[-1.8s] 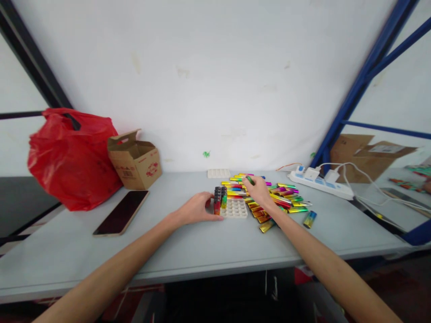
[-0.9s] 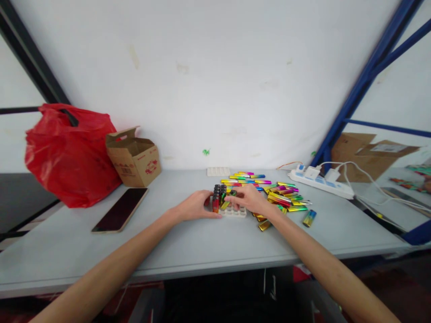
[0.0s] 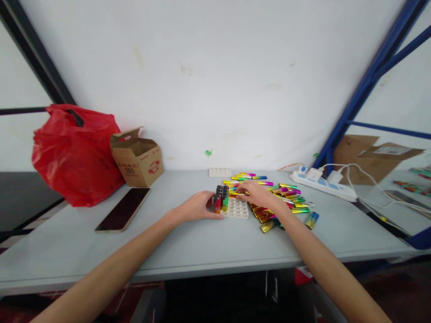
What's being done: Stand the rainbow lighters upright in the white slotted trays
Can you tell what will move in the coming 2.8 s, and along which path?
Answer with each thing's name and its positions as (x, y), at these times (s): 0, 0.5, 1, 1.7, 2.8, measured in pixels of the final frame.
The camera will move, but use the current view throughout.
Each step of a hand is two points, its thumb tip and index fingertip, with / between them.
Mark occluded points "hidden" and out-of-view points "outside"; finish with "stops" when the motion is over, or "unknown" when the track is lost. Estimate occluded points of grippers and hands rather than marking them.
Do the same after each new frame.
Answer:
silver and gold lighter: (236, 193) (245, 178) (245, 179) (244, 186) (224, 206)
right hand: (236, 196)/(237, 194) (240, 177)/(240, 181) (242, 172)/(242, 183) (243, 175)/(237, 188) (226, 199)/(237, 204)

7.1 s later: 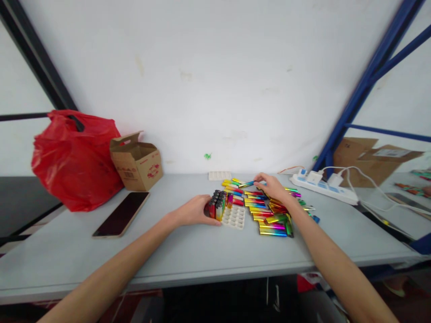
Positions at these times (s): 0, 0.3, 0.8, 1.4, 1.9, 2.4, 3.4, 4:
blue and gold lighter: (251, 184) (256, 181) (254, 181) (251, 183) (234, 198) (230, 202) stops
pink and gold lighter: hidden hidden hidden hidden hidden hidden (287, 191) (276, 170)
right hand: (255, 183)/(254, 181) (257, 171)/(256, 172) (244, 177)/(250, 187) (241, 180)/(249, 191) (231, 194)/(240, 202) (227, 202)/(237, 208) (285, 193)/(282, 193) (276, 162)/(275, 165)

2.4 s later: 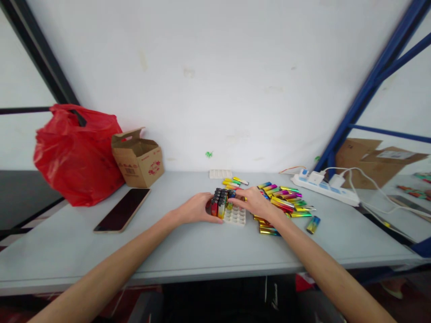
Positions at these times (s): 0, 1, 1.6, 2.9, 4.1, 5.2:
pink and gold lighter: hidden (288, 191) (278, 169) (237, 205) (230, 204) (230, 204)
silver and gold lighter: hidden hidden hidden hidden (240, 188) (250, 178)
right hand: (228, 201)/(238, 206) (286, 193)/(283, 193) (278, 162)/(277, 165) (232, 197)/(238, 206) (245, 183)/(246, 191) (245, 172)/(246, 178)

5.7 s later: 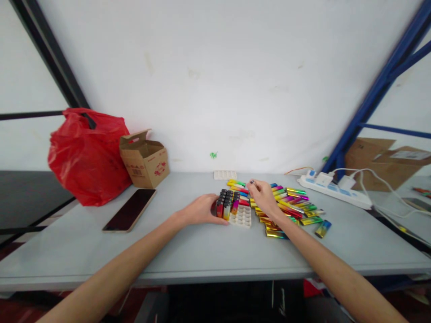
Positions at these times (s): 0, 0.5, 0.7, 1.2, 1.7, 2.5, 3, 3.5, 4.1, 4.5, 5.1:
silver and gold lighter: (255, 187) (247, 201) (237, 211) (235, 210) (234, 209) (234, 209) (234, 209) (234, 209) (234, 209) (234, 209) hidden
pink and gold lighter: hidden hidden hidden hidden hidden (274, 188) (271, 179) (264, 176) (258, 186) (244, 213) (234, 213)
right hand: (246, 182)/(253, 194) (242, 193)/(249, 201) (237, 206)/(239, 203) (233, 211)/(238, 207) (265, 183)/(264, 185) (278, 192)/(277, 191) (274, 178)/(273, 179) (260, 174)/(260, 180) (248, 183)/(253, 194) (235, 205)/(244, 210) (230, 219)/(236, 217)

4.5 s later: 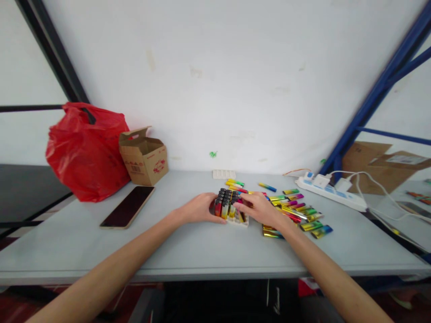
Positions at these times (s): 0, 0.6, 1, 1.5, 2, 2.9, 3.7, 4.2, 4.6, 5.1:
pink and gold lighter: (242, 212) (233, 212) stops
red and gold lighter: hidden (242, 191) (242, 191) (243, 190) (243, 186) (258, 185) (242, 201) stops
right hand: (234, 204)/(242, 209) (228, 218)/(234, 216) (226, 215)/(239, 213) (244, 192)/(243, 190) (245, 185)/(246, 182) (248, 181)/(254, 193) (240, 198)/(245, 203) (238, 202)/(243, 205) (242, 185)/(242, 186) (242, 186)/(243, 187)

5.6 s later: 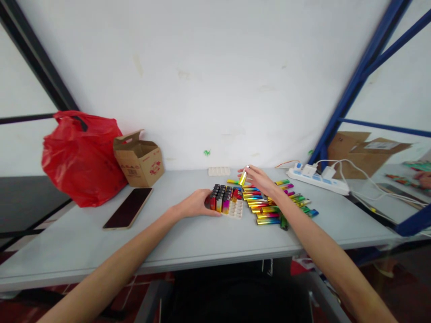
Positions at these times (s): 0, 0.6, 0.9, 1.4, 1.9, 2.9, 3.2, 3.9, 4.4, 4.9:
gold lighter: (243, 177) (245, 179) (246, 183) (244, 185) (235, 197) stops
blue and gold lighter: (260, 180) (260, 180) (260, 180) (260, 180) (260, 180) (260, 180) (260, 179) (260, 178) (251, 172) (249, 175)
right hand: (245, 168)/(243, 173) (241, 170)/(243, 182) (241, 173)/(248, 185) (241, 176)/(238, 183) (233, 191)/(241, 191) (231, 198)/(240, 195) (248, 178)/(249, 181) (262, 180)/(260, 176) (251, 170)/(250, 163) (241, 172)/(243, 179)

